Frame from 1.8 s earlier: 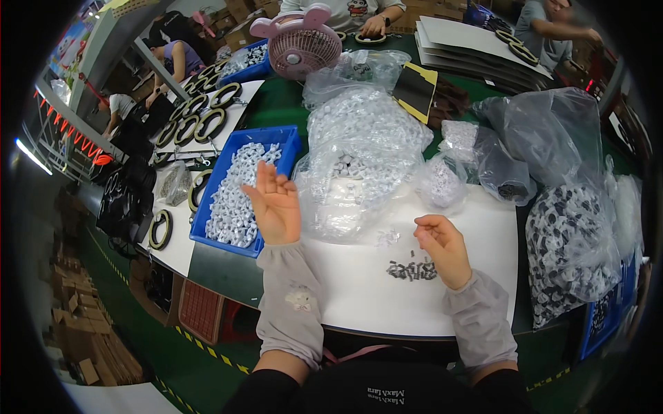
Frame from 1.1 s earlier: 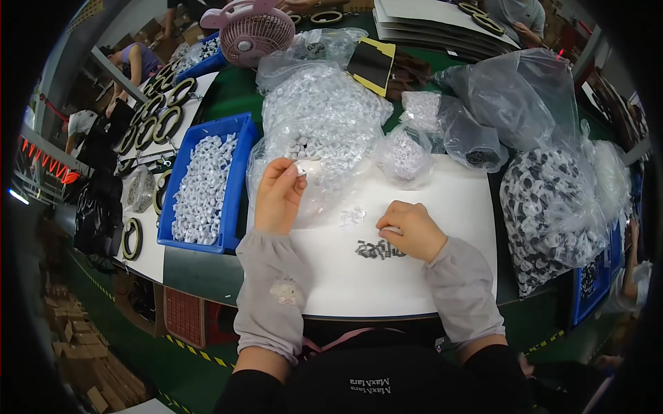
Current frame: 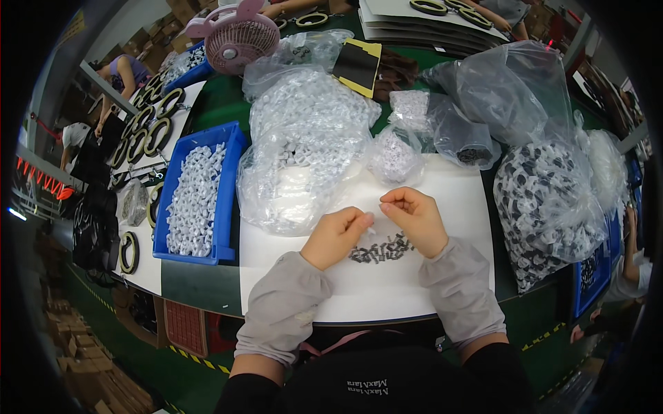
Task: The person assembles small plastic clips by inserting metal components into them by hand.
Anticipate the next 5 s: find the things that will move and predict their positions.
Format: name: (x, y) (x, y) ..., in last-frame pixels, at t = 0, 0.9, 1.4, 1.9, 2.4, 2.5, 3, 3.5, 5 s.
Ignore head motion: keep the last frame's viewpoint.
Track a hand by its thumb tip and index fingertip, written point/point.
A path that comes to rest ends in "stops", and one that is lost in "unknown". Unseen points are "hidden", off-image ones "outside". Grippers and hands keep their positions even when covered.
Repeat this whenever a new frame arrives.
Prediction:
white plastic clip: (370, 225) (370, 212) (363, 207) (339, 198) (330, 193) (329, 195) (361, 211) (368, 215) hidden
left hand: (369, 221)/(366, 228) (356, 206)/(366, 214) (348, 208)/(356, 207) (330, 201)/(344, 196) (312, 194)/(329, 193) (313, 197)/(330, 194) (350, 216)/(357, 211) (362, 223)/(363, 215) (297, 174)/(293, 156)
right hand: (384, 208)/(382, 202) (376, 224)/(378, 217) (373, 235)/(366, 218) (373, 225)/(365, 209) (360, 228)/(357, 223) (360, 229)/(357, 225) (375, 221)/(374, 211) (377, 227)/(379, 222) (379, 213)/(380, 209)

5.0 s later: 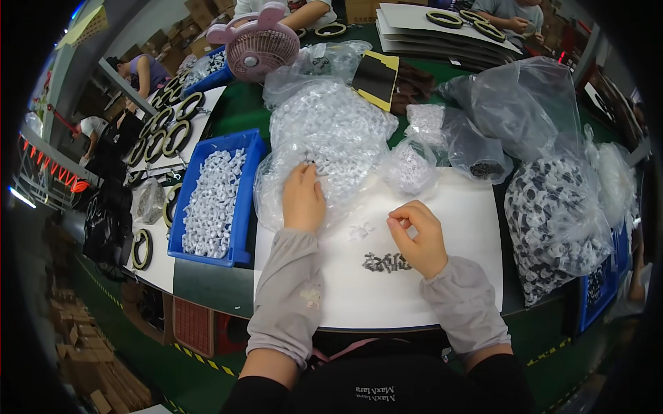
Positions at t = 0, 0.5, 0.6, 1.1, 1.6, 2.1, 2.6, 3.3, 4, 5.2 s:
white plastic clip: hidden (305, 168) (306, 168) (348, 193) (362, 199) (385, 214) (388, 217) (374, 208) (366, 208) (381, 218)
left hand: (315, 182)/(312, 165) (311, 173)/(303, 171) (309, 174)/(301, 173) (337, 194)/(341, 187) (350, 202)/(355, 192) (378, 222)/(383, 210) (373, 214)/(386, 215) (360, 209)/(369, 207) (359, 213)/(367, 210) (373, 227)/(376, 222)
right hand: (393, 223)/(394, 219) (400, 217)/(401, 214) (401, 221)/(402, 219) (404, 250)/(405, 251) (400, 228)/(399, 223) (396, 227)/(393, 219) (396, 227)/(393, 219) (381, 243)/(378, 213) (392, 238)/(373, 214) (391, 229)/(393, 224)

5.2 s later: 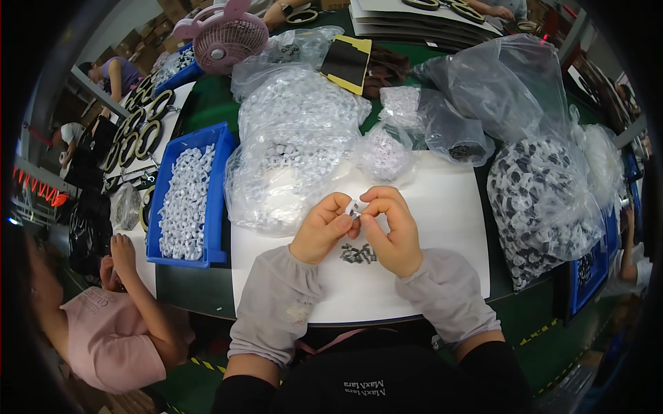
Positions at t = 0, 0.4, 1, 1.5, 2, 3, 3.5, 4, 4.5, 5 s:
white plastic clip: hidden hidden hidden hidden hidden (304, 188) (363, 210) (365, 212) (353, 204) (338, 206)
left hand: (347, 218)/(351, 212) (352, 223)/(352, 216) (351, 225)/(346, 204) (290, 210)/(283, 183) (297, 197)/(298, 185) (308, 195)/(302, 180) (346, 207)/(356, 207) (348, 212)/(358, 210) (341, 210)/(345, 202) (333, 215)/(338, 203)
right hand: (367, 219)/(368, 214) (366, 223)/(369, 218) (365, 220)/(365, 212) (363, 220)/(354, 208) (364, 216)/(359, 212) (359, 238)/(359, 236) (370, 220)/(370, 212) (372, 223)/(373, 212) (367, 232)/(359, 209) (368, 233)/(349, 212)

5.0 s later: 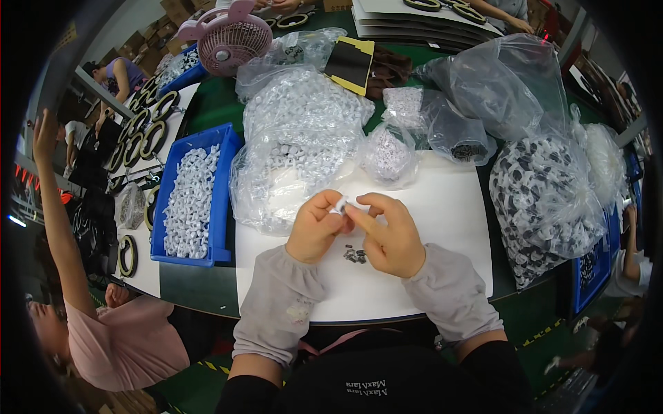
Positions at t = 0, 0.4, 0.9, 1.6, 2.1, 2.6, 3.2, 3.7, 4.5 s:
white plastic clip: (341, 205) (315, 190) (332, 203) (354, 217) (348, 213) hidden hidden hidden hidden
left hand: (336, 214)/(341, 202) (300, 196)/(315, 191) (328, 210)/(331, 203) (355, 230)/(351, 216) (344, 225)/(342, 206) (266, 181)/(272, 179) (268, 187)/(255, 175) (288, 186)/(286, 175) (288, 189)/(281, 183)
right hand: (371, 232)/(352, 211) (348, 234)/(346, 229) (359, 221)/(359, 215) (368, 222)/(376, 220) (364, 221)/(372, 213) (365, 217)/(372, 219) (364, 220)/(366, 221) (361, 223)/(366, 223) (353, 247)/(354, 248)

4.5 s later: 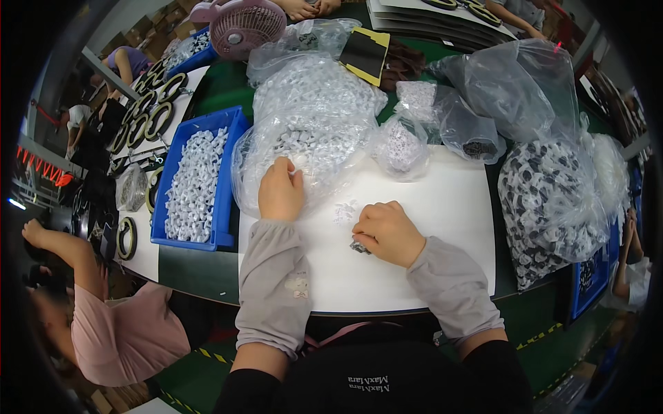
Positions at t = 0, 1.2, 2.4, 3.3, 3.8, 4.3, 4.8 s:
white plastic clip: hidden (354, 211) (375, 198) (362, 186) (357, 185) (328, 172) (336, 179)
left hand: (298, 174)/(291, 169) (368, 210)/(365, 208) (360, 192)/(374, 195) (351, 193)/(361, 189) (350, 197)/(357, 189) (315, 176)/(327, 173) (323, 184)/(337, 179)
right hand: (361, 237)/(361, 237) (383, 198)/(383, 191) (381, 209)/(384, 202) (363, 227)/(365, 187) (363, 225)/(360, 190) (356, 230)/(353, 227) (358, 231)/(358, 228)

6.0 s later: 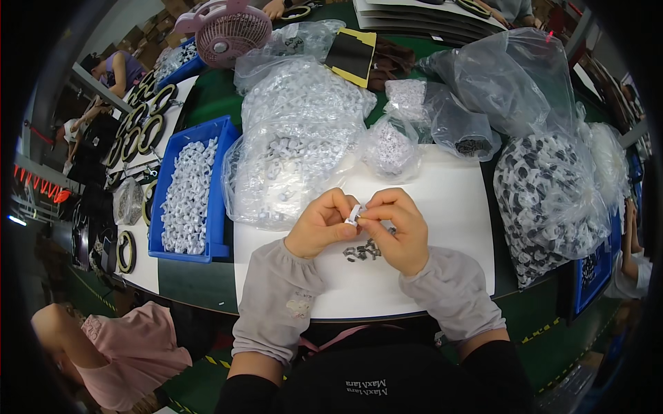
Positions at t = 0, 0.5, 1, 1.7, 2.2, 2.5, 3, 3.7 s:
pinch of small white plastic pins: hidden hidden hidden hidden (377, 156) (360, 204) (354, 214) (354, 214)
left hand: (354, 230)/(347, 215) (167, 210)/(186, 171) (205, 184)/(225, 165) (218, 176)/(238, 163) (222, 175)/(241, 162) (230, 172)/(246, 159) (277, 168)/(282, 167) (322, 188)/(324, 175)
right hand: (366, 224)/(367, 216) (379, 195)/(375, 182) (387, 153)/(384, 139) (392, 153)/(387, 145) (381, 165)/(375, 156) (361, 213)/(356, 201) (359, 211)/(358, 207) (388, 211)/(388, 207)

